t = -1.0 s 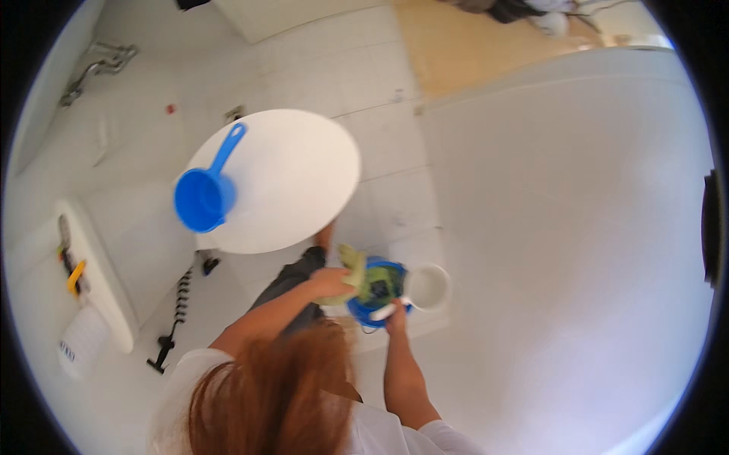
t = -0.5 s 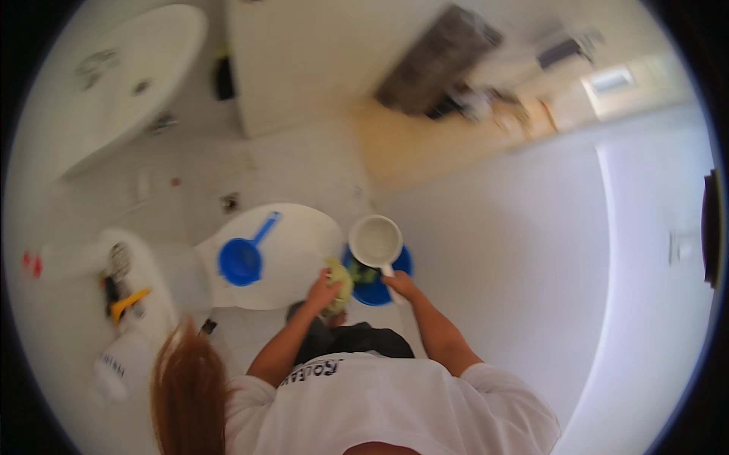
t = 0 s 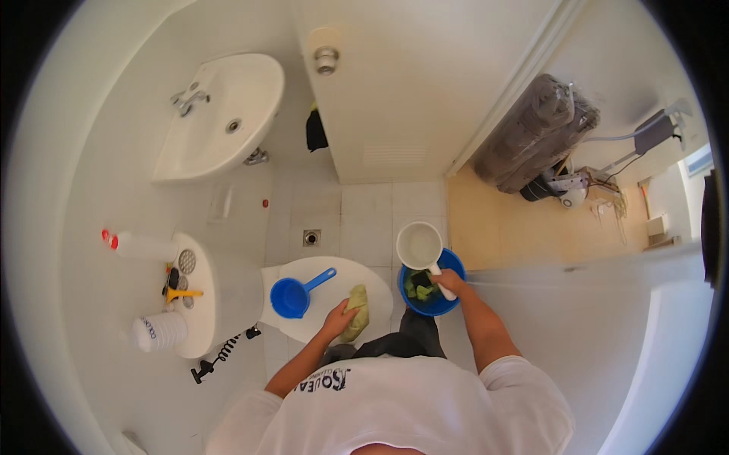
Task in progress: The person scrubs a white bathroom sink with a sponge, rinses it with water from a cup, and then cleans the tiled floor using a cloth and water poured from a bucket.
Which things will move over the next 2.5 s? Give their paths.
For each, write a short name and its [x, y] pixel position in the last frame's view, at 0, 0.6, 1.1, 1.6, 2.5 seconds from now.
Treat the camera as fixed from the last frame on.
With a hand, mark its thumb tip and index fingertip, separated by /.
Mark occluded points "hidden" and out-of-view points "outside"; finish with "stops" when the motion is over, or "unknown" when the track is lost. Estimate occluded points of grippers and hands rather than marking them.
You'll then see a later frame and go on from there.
green cleaning cloth: [357, 312] [353, 310] [356, 310] [368, 316] [347, 362]
white plastic dipper: [419, 246] [458, 210] [501, 218] [485, 200] [419, 275]
blue bucket with rags: [432, 283] [456, 227] [487, 231] [483, 227] [473, 245]
left hand: [357, 309]/[353, 299] [348, 308]/[341, 307] [354, 309]/[347, 310] [365, 316]/[358, 316] [344, 361]/[338, 361]
right hand: [430, 278]/[434, 279] [456, 235]/[457, 243] [493, 234]/[492, 242] [487, 223]/[488, 229] [437, 306]/[435, 285]

